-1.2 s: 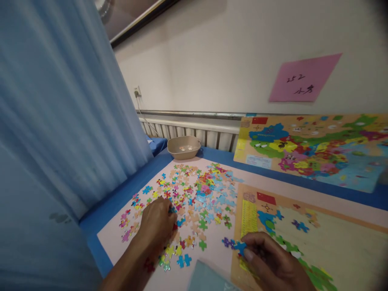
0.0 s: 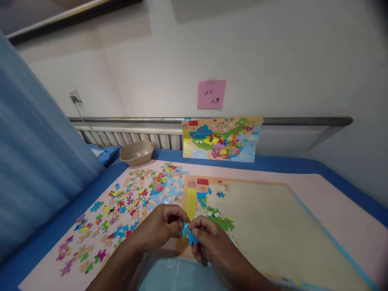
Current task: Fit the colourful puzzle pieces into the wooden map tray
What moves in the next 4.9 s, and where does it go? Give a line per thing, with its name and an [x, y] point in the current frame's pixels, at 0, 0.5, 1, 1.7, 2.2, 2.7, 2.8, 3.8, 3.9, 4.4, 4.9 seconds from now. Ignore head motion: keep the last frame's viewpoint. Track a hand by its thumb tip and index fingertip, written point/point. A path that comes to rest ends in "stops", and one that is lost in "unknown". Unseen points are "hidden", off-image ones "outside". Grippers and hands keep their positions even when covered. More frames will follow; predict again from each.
plain blue puzzle piece: [192, 238] [190, 242] [194, 233] [196, 230] [193, 227] [193, 231] [192, 232] [193, 228] [192, 226] [190, 224] [191, 227]
blue puzzle piece with white lettering: [186, 230] [184, 234] [188, 221] [190, 220] [190, 221] [192, 220] [192, 220] [196, 216] stops
left hand: [183, 227]/[187, 226] [181, 230]/[186, 225] [186, 223]/[184, 219] unknown
right hand: [189, 227]/[190, 231] [183, 230]/[188, 236] [188, 218]/[192, 226] [194, 218]/[195, 225] [194, 220]/[195, 229] [197, 222]/[199, 228] [196, 221]/[199, 228] [196, 213]/[198, 215] [195, 214]/[198, 215] [194, 217]/[196, 216] [195, 217]/[196, 211]

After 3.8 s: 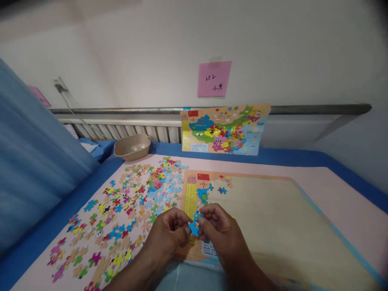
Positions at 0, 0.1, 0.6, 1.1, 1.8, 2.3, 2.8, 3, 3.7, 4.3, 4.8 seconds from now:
blue puzzle piece with white lettering: [198, 217] [197, 216] [197, 217] [197, 217] [193, 221] [193, 220] [187, 219] [190, 223] [191, 225] [194, 222] [215, 190]
right hand: [197, 214]/[199, 215] [196, 215]/[199, 215] [195, 218]/[197, 216] [196, 219]/[197, 211] [192, 224]/[191, 215] [193, 223]/[193, 215] [197, 220]/[195, 214] [195, 222]/[194, 218] [199, 233]/[191, 223] [202, 229]/[196, 221] [222, 193]/[218, 191]

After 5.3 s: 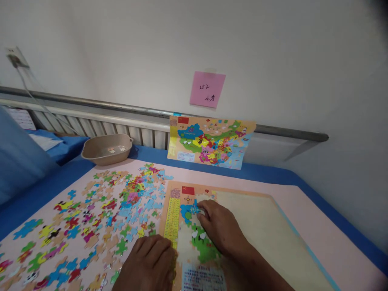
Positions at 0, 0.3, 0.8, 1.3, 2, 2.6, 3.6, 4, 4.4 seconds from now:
left hand: [163, 261]/[177, 256] [165, 261]/[177, 258] [165, 260]/[177, 259] [166, 260]/[176, 260] [165, 262]/[176, 260] [166, 262]/[176, 260] [167, 264]/[176, 266] stops
right hand: [201, 214]/[197, 209] [202, 213]/[198, 208] [202, 213]/[198, 208] [204, 213]/[200, 209] [207, 216]/[202, 214] [206, 217]/[206, 218] stops

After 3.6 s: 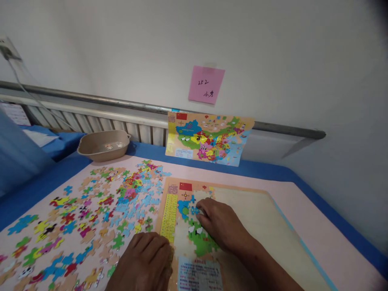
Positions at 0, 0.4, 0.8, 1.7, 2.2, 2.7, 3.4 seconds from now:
left hand: [163, 258]/[172, 259] [163, 256]/[172, 258] [164, 256]/[172, 258] [164, 255]/[172, 251] stops
right hand: [201, 215]/[201, 215] [203, 214]/[203, 215] [203, 213]/[202, 213] [204, 212]/[203, 212] [204, 213]/[204, 213] [209, 194]/[209, 203] [208, 200]/[205, 195]

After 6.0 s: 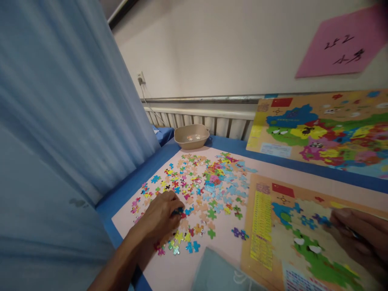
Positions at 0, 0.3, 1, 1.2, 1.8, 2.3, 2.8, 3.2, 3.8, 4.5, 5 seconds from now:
blue puzzle piece with white lettering: [309, 222] [309, 222] [309, 222] [309, 222] [314, 224] [313, 225] [315, 226] stops
small blue puzzle piece: [180, 211] [179, 209] [296, 215] [294, 210] [293, 213] [291, 213] [294, 214] stops
left hand: [172, 214]/[182, 212] [172, 214]/[177, 215] [289, 212]/[292, 211] [305, 204]/[291, 204] [304, 208]/[293, 210] [300, 206]/[288, 207] [300, 210]/[289, 210] [288, 204]/[293, 209] [295, 217]/[294, 217] [292, 215]/[293, 216] [291, 215]/[289, 220]

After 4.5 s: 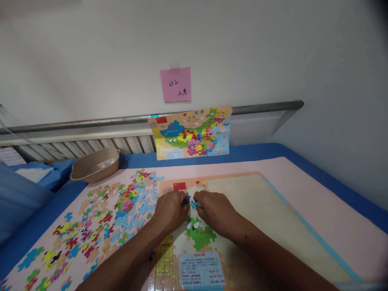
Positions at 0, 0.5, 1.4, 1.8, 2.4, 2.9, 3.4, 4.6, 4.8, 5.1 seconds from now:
left hand: [184, 205]/[186, 204] [183, 205]/[184, 208] [183, 206]/[182, 210] [184, 207]/[185, 209] [186, 204]/[184, 208] [179, 200]/[182, 204] [184, 205]/[183, 210] [183, 205]/[186, 208] [184, 205]/[185, 211] [184, 207]/[185, 212]

